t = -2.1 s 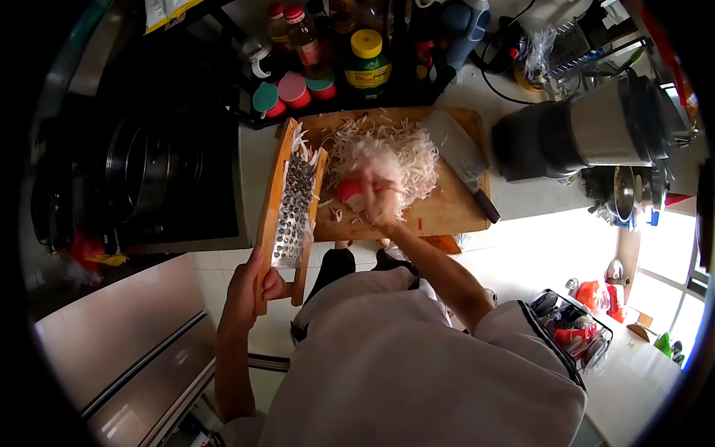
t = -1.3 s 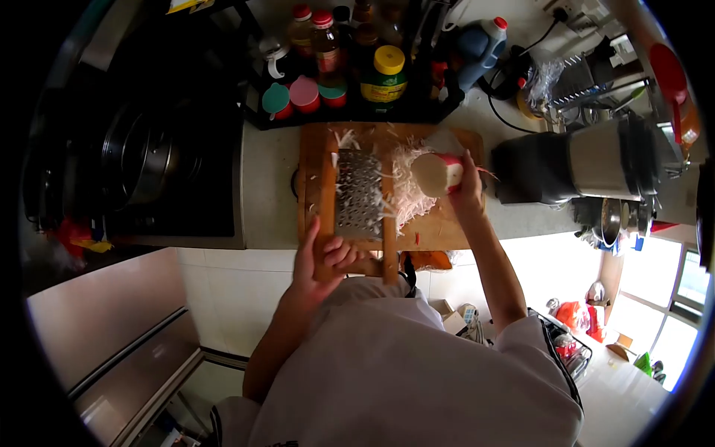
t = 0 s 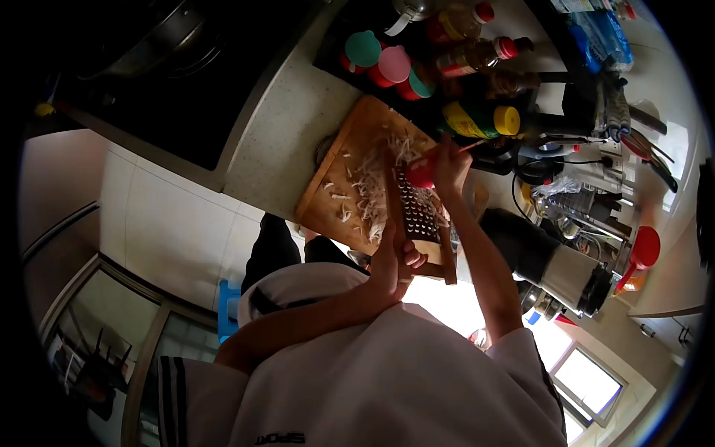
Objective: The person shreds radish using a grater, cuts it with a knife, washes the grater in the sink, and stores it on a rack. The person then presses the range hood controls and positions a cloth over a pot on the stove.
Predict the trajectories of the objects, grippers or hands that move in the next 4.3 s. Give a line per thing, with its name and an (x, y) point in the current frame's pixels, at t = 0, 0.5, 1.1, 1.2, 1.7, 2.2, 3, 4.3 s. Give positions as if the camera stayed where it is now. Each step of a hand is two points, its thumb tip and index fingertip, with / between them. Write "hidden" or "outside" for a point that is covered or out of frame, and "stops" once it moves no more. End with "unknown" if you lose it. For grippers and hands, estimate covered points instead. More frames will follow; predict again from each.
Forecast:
red-skinned radish piece: (422, 171) (432, 191) (432, 213) (423, 175) (422, 195) (427, 222) (409, 158) (421, 179)
right hand: (446, 141)/(437, 152) (448, 152)/(441, 172) (454, 183)/(447, 192) (442, 144)/(432, 156) (444, 168)/(431, 184) (443, 186)/(435, 200) (416, 128)/(416, 139) (446, 154)/(432, 152)

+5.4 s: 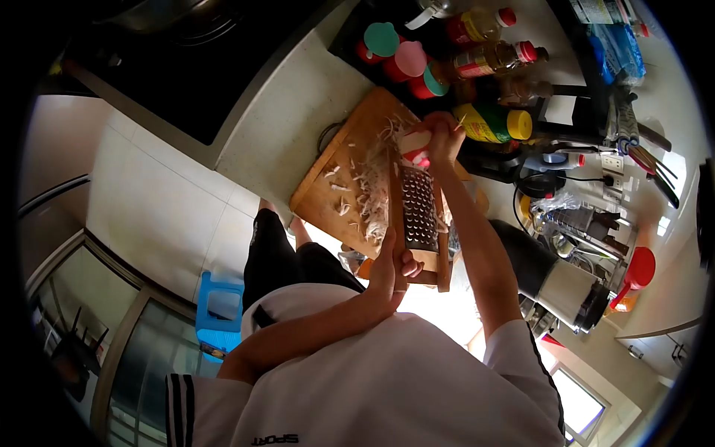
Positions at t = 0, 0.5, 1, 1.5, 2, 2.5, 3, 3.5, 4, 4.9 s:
wooden-framed metal grater: (419, 217) (418, 216) (416, 218) (419, 223) (391, 222) (428, 221) (420, 223) (421, 220) (423, 221) (420, 213)
red-skinned radish piece: (416, 148) (416, 158) (432, 206) (432, 150) (437, 159) (460, 226) (433, 179) (421, 161) (416, 160) (429, 185)
left hand: (390, 226)/(400, 251) (386, 225)/(399, 255) (386, 227)/(399, 257) (387, 230)/(396, 271) (346, 244)/(351, 293) (398, 227)/(406, 263) (392, 229)/(403, 250) (392, 228)/(403, 261) (395, 229)/(406, 252) (393, 221)/(405, 244)
right hand: (438, 122)/(427, 118) (442, 138)/(431, 134) (464, 188)/(453, 185) (456, 125)/(447, 120) (441, 132)/(432, 133) (482, 197)/(473, 194) (454, 147)/(441, 147) (443, 135)/(433, 132) (429, 134)/(425, 133) (443, 167)/(433, 165)

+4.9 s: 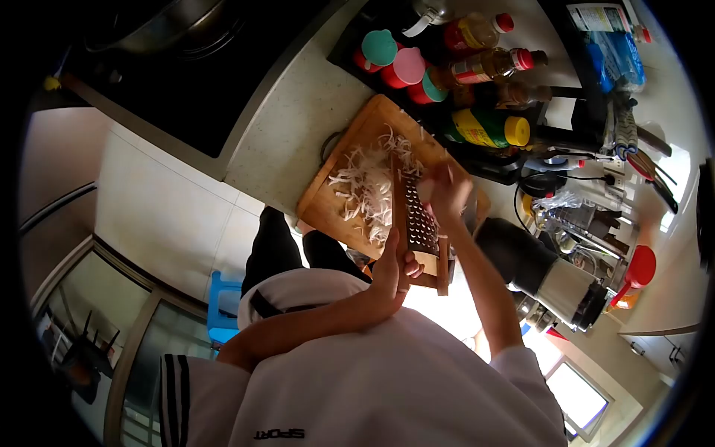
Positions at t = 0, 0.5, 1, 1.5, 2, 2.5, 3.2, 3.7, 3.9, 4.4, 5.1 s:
red-skinned radish piece: (429, 191) (433, 203) (433, 220) (443, 204) (441, 257) (430, 182) (420, 170) (416, 164) (433, 236) (436, 219) (449, 175)
right hand: (443, 174)/(433, 172) (446, 186)/(434, 189) (448, 198)/(435, 200) (453, 177)/(447, 173) (466, 227)/(457, 224) (451, 145)/(443, 141) (441, 125)/(430, 139) (439, 121)/(430, 135) (461, 186)/(447, 205) (459, 169)/(446, 185) (480, 138)/(462, 150)

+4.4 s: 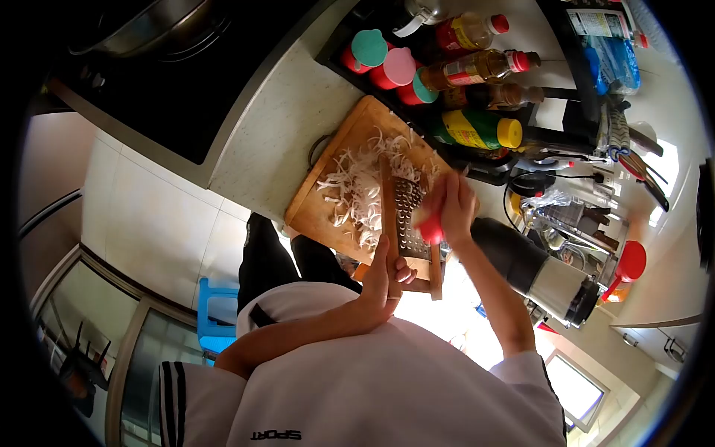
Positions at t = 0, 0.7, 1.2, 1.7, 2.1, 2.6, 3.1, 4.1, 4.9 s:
red-skinned radish piece: (429, 223) (441, 178) (436, 236) (431, 240) (413, 187) (407, 178) (405, 173) (412, 199) (399, 166)
right hand: (452, 173)/(439, 189) (472, 141)/(454, 152) (455, 216)/(446, 206) (465, 199)/(449, 191) (437, 146)/(431, 140) (427, 137)/(425, 126) (421, 127)/(413, 125) (435, 163)/(428, 160) (416, 133)/(410, 129)

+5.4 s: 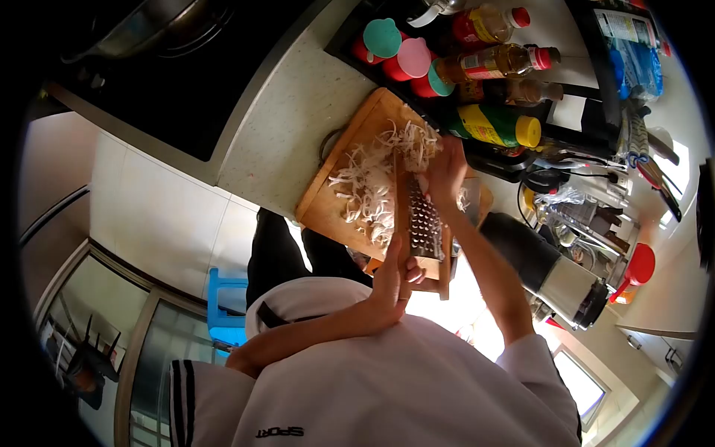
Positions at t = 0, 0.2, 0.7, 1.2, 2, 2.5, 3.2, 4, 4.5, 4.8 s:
red-skinned radish piece: (426, 186) (418, 164) (424, 177) (438, 218) (437, 270) (439, 205) (432, 247) (443, 246) (433, 178) (432, 230)
right hand: (444, 150)/(435, 150) (438, 123)/(431, 123) (440, 136)/(435, 134) (460, 187)/(456, 172) (475, 219)/(451, 232) (448, 165)/(447, 167) (450, 196)/(440, 218) (474, 205)/(461, 207) (447, 139)/(439, 140) (446, 184)/(435, 188)

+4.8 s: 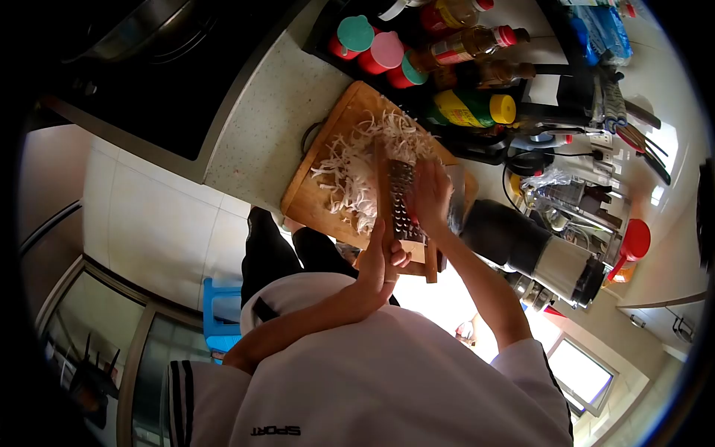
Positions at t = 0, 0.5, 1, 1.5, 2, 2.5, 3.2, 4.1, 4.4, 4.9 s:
wooden-framed metal grater: (404, 208) (403, 206) (413, 211) (439, 260) (449, 248) (463, 256) (459, 266) (453, 268) (513, 290) (476, 255)
red-skinned radish piece: (414, 210) (422, 224) (402, 157) (472, 210) (433, 287) hidden hidden hidden hidden hidden
cleaver with dark handle: (456, 196) (456, 196) (456, 196) (456, 196) (456, 196) (456, 196) (445, 205) (440, 247) (451, 277) (431, 287)
left hand: (378, 218)/(391, 244) (377, 219)/(387, 252) (379, 217)/(388, 251) (401, 261)/(399, 302) (435, 252)/(408, 298) (462, 276)/(422, 314) (459, 291)/(421, 326) (433, 282)/(391, 315) (505, 298)/(474, 306) (479, 248)/(462, 248)
right hand: (424, 164)/(414, 169) (428, 166)/(422, 176) (407, 120)/(402, 128) (501, 180)/(488, 184) (457, 276)/(448, 282) (423, 279)/(418, 275) (443, 256)/(449, 249) (418, 297)/(431, 287) (417, 319)/(431, 312) (404, 330)/(409, 323)

